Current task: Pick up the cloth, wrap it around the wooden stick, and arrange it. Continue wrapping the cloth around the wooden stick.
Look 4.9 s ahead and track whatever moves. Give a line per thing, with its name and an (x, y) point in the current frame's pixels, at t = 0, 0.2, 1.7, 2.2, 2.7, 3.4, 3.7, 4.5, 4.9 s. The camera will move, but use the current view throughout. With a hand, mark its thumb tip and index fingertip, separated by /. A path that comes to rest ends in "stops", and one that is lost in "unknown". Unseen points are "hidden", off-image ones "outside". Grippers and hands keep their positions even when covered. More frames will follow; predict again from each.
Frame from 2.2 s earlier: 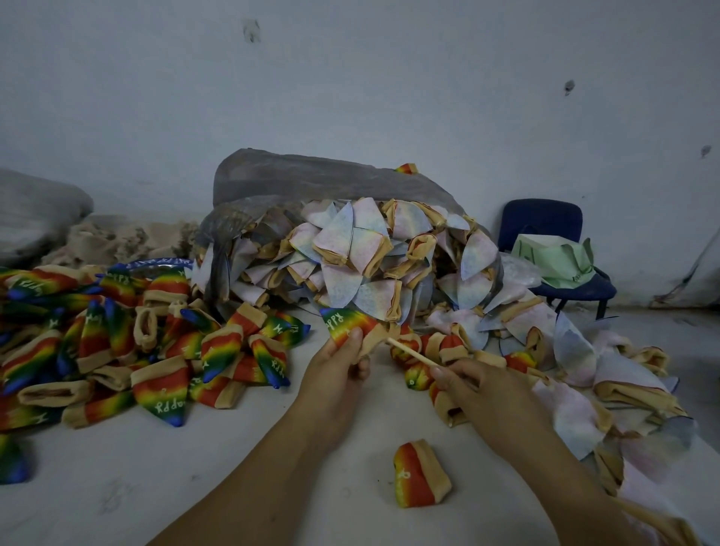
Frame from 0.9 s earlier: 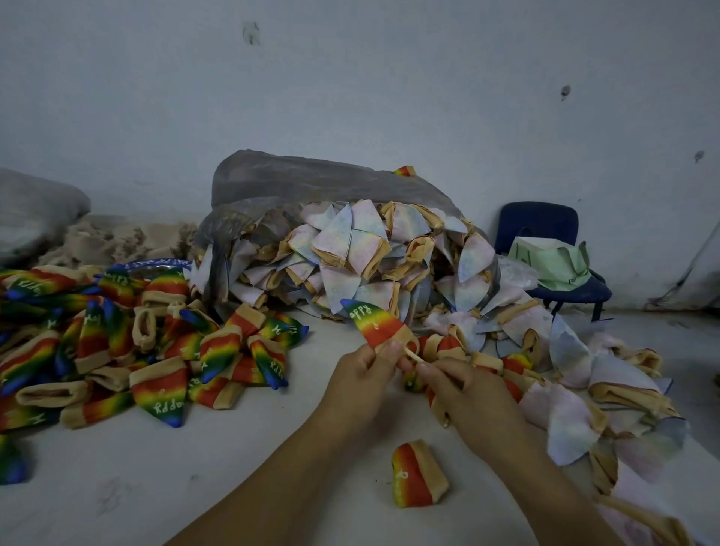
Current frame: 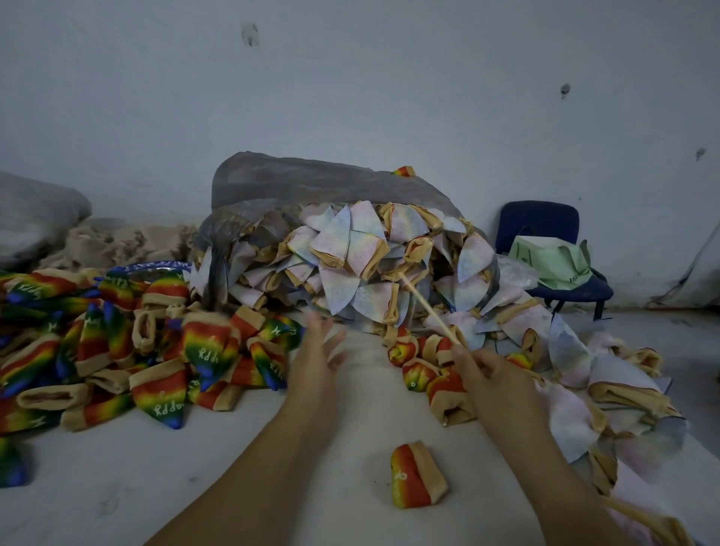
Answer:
wooden stick: (434, 315) (467, 299) (453, 314) (440, 314) (444, 303) (423, 315) (462, 314) (373, 332) (471, 317)
rainbow cloth cone with tan cuff: hidden hidden (410, 357) (412, 359) (416, 357) (401, 358) (405, 361) (391, 370) (410, 368)
left hand: (314, 306)/(327, 308) (382, 343)/(390, 334) (395, 349)/(406, 320) (400, 351)/(414, 341) (406, 341)/(413, 330) (386, 357)/(395, 353) (392, 355)/(402, 353) (376, 345)/(392, 354) (396, 349)/(399, 348)
right hand: (455, 348)/(458, 376) (481, 340)/(473, 365) (441, 342)/(432, 348) (423, 353)/(419, 358) (430, 344)/(424, 352) (417, 354)/(416, 367) (433, 352)/(422, 361) (402, 363)/(399, 348) (431, 356)/(425, 365)

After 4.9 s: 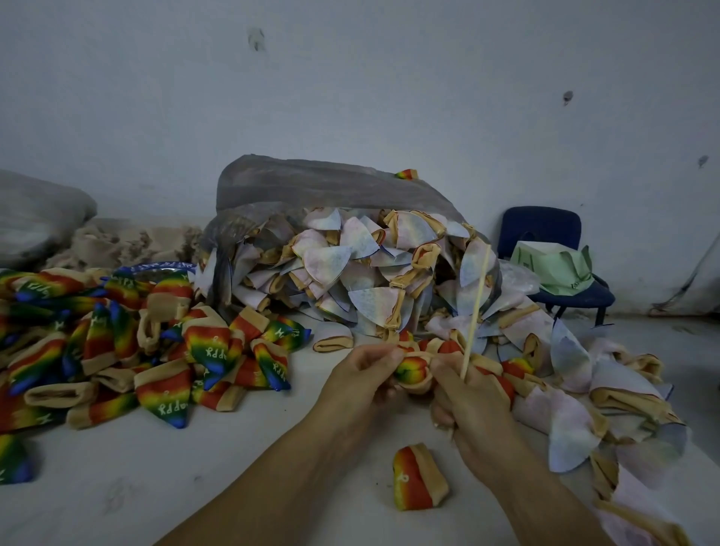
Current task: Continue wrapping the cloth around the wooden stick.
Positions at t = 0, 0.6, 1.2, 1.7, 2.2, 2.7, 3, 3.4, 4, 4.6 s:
wooden stick: (474, 321) (451, 309) (454, 306) (431, 312) (462, 308) (452, 319) (456, 319) (426, 319) (421, 320) (408, 320)
rainbow cloth cone with tan cuff: (413, 370) (417, 372) (414, 360) (411, 364) (409, 364) (402, 361) (407, 362) (382, 358) (387, 366) (375, 375)
left hand: (400, 351)/(402, 350) (408, 366)/(419, 356) (412, 355)/(420, 345) (397, 339)/(415, 344) (388, 345)/(405, 351) (383, 326)/(391, 330) (417, 353)/(422, 331) (406, 341)/(394, 344) (375, 331)/(391, 327) (356, 319)/(384, 356)
right hand: (434, 358)/(428, 367) (425, 354)/(423, 358) (423, 351)/(425, 355) (430, 353)/(426, 352) (430, 356)/(426, 362) (425, 359)/(419, 366) (431, 352)/(417, 352) (403, 361)/(394, 364) (400, 367)/(406, 385) (389, 372)/(387, 382)

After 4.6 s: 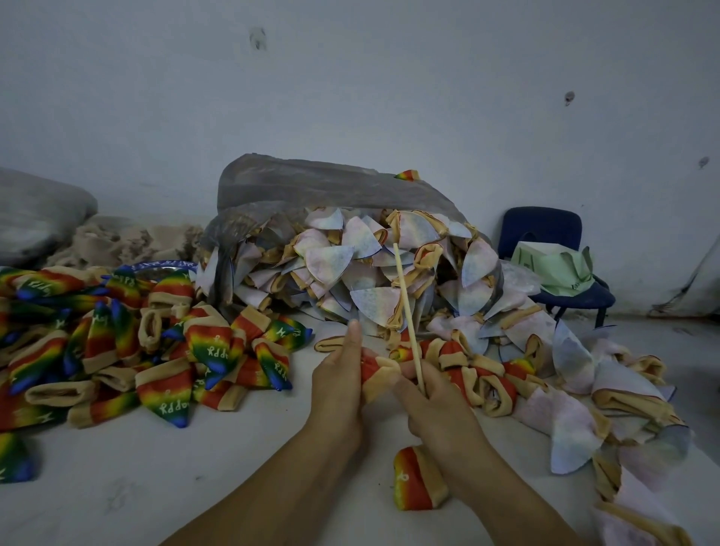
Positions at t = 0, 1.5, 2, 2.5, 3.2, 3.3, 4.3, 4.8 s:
wooden stick: (409, 321) (381, 380) (384, 373) (384, 374) (381, 369) (380, 373) (399, 371) (402, 365)
rainbow cloth cone with tan cuff: (377, 375) (345, 354) (346, 345) (349, 341) (348, 337) (347, 342) (357, 349) (359, 339)
left hand: (358, 319)/(385, 356) (343, 322)/(369, 335) (327, 315)/(359, 382) (348, 317)/(359, 356) (350, 319)/(362, 348) (342, 317)/(363, 361) (364, 327)/(371, 400) (363, 320)/(381, 392)
right hand: (391, 372)/(389, 382) (403, 393)/(414, 417) (408, 384)/(413, 406) (399, 385)/(390, 408) (393, 379)/(386, 398) (390, 382)/(384, 402) (410, 378)/(406, 397) (407, 372)/(395, 388)

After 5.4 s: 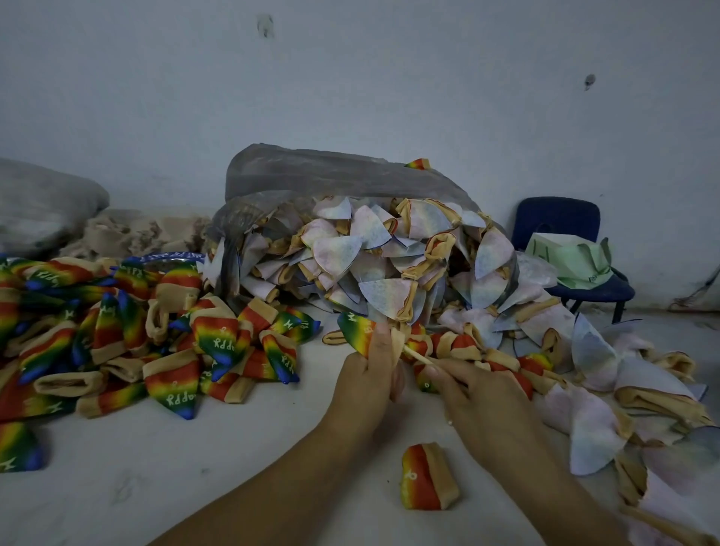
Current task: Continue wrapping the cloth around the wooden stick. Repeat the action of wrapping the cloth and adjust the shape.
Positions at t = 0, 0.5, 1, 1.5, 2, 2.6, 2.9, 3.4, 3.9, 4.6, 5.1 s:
wooden stick: (417, 356) (427, 369) (412, 370) (416, 364) (417, 357) (430, 362) (416, 336) (419, 334) (446, 314) (442, 309) (464, 307)
rainbow cloth cone with tan cuff: (367, 337) (374, 350) (369, 342) (368, 343) (368, 338) (382, 342) (263, 313) (260, 324) stops
rainbow cloth cone with tan cuff: (332, 332) (332, 332) (332, 332) (332, 332) (332, 332) (332, 332) (335, 331) (338, 329) (411, 350) (424, 354) (424, 359)
left hand: (380, 322)/(394, 390) (390, 330)/(389, 399) (389, 327)/(397, 389) (390, 328)/(394, 399) (381, 335)/(394, 321) (396, 337)/(403, 372) (285, 296)/(332, 301) (363, 338)/(354, 316) (396, 343)/(403, 330) (403, 343)/(416, 339) (413, 340)/(428, 337)
right hand: (428, 367)/(418, 378) (439, 373)/(440, 393) (416, 371)/(408, 396) (427, 369)/(412, 367) (432, 367)/(420, 359) (440, 369)/(430, 368) (451, 362)/(447, 386) (451, 360)/(443, 381) (447, 350)/(436, 360) (439, 346)/(435, 358) (439, 350)/(433, 362)

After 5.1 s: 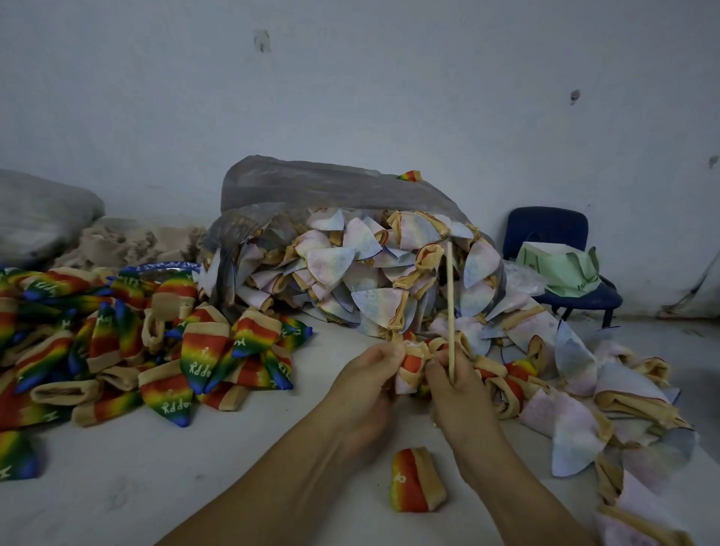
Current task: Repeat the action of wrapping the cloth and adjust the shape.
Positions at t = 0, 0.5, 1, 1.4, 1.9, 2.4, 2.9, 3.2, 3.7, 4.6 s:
wooden stick: (451, 315) (424, 328) (475, 336) (495, 325) (451, 315) (488, 345) (491, 319) (485, 304) (473, 300) (458, 303)
rainbow cloth cone with tan cuff: (412, 366) (403, 358) (417, 361) (422, 364) (413, 363) (422, 368) (429, 364) (433, 370) (434, 367) (421, 376)
left hand: (403, 347)/(417, 344) (402, 342)/(414, 337) (403, 344)/(410, 342) (402, 352)/(406, 340) (393, 350)/(406, 338) (402, 368)/(416, 360) (415, 351)/(425, 345) (448, 375)/(418, 309) (433, 365)/(442, 355) (433, 360)/(442, 362)
right hand: (427, 358)/(422, 369) (407, 362)/(414, 379) (430, 362)/(427, 369) (440, 351)/(437, 356) (422, 359)/(430, 359) (436, 367)/(438, 378) (454, 343)/(437, 347) (454, 340)/(447, 330) (456, 341)/(449, 336) (434, 341)/(428, 348)

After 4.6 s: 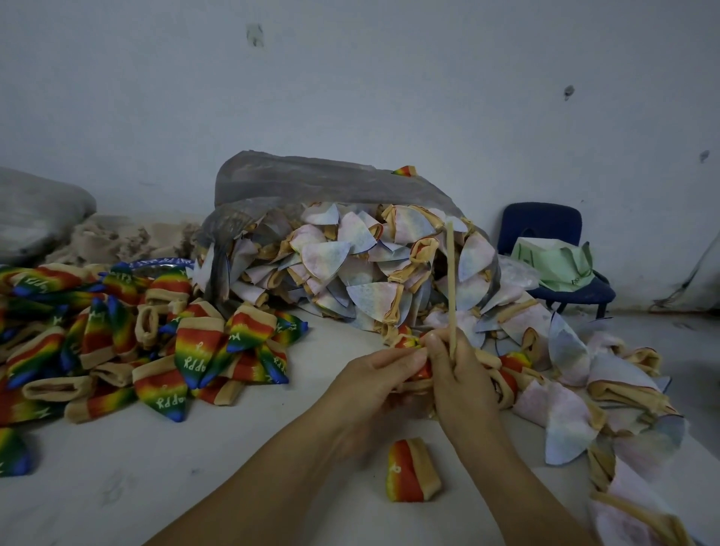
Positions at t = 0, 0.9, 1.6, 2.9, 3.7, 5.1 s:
wooden stick: (452, 295) (441, 299) (437, 305) (455, 307) (443, 315) (427, 305)
rainbow cloth cone with tan cuff: (416, 367) (404, 345) (395, 352) (402, 345) (396, 354) (393, 372)
left hand: (428, 351)/(436, 354) (395, 336)/(406, 339) (377, 333)/(383, 345) (384, 343)/(394, 340) (375, 338)/(403, 322) (398, 336)/(439, 346)
right hand: (429, 333)/(423, 340) (414, 345)/(413, 350) (406, 355)/(405, 360) (414, 351)/(406, 353) (412, 355)/(403, 370) (401, 354)/(398, 353)

